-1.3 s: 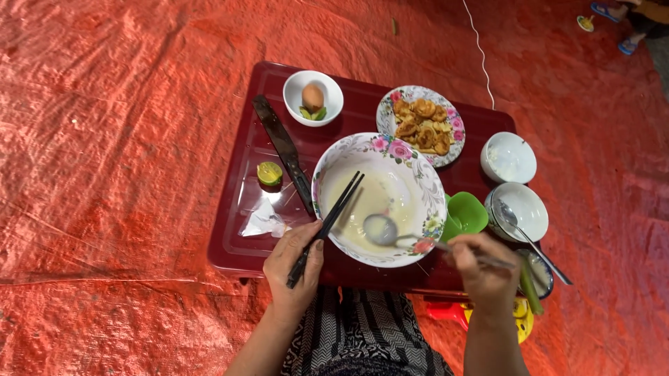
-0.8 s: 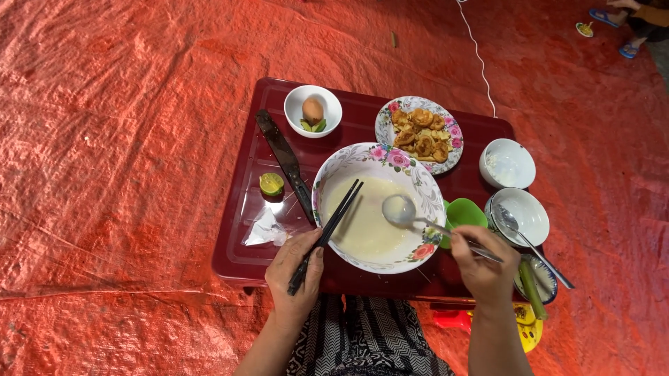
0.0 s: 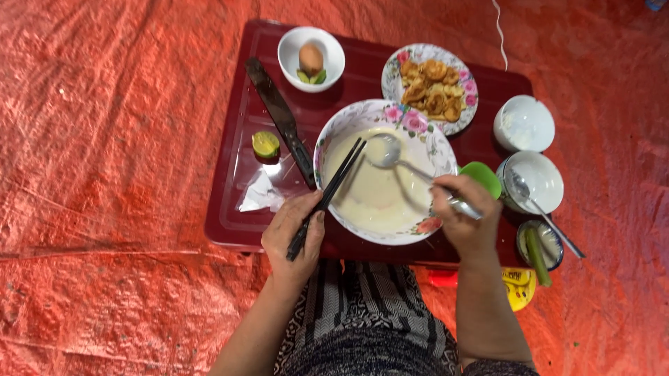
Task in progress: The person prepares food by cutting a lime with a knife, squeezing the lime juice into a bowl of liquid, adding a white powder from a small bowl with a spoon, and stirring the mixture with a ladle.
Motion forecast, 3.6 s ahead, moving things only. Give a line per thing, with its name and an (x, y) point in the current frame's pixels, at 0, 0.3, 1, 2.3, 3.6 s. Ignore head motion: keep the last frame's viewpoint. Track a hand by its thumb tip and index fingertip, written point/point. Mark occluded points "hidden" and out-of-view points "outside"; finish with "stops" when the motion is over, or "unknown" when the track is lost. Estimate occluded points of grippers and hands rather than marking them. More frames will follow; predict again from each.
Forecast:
metal ladle: (420, 173) (457, 203) (418, 181) (408, 175) (450, 230)
pair of black chopsticks: (327, 195) (328, 192) (327, 190) (341, 184) (359, 236)
left hand: (321, 209)/(323, 196) (324, 205)/(323, 192) (320, 204)/(319, 191) (346, 194)/(347, 181) (365, 253)/(363, 240)
right hand: (433, 187)/(434, 183) (476, 210)/(475, 211) (419, 193)/(424, 189) (417, 188)/(418, 180) (475, 240)/(468, 238)

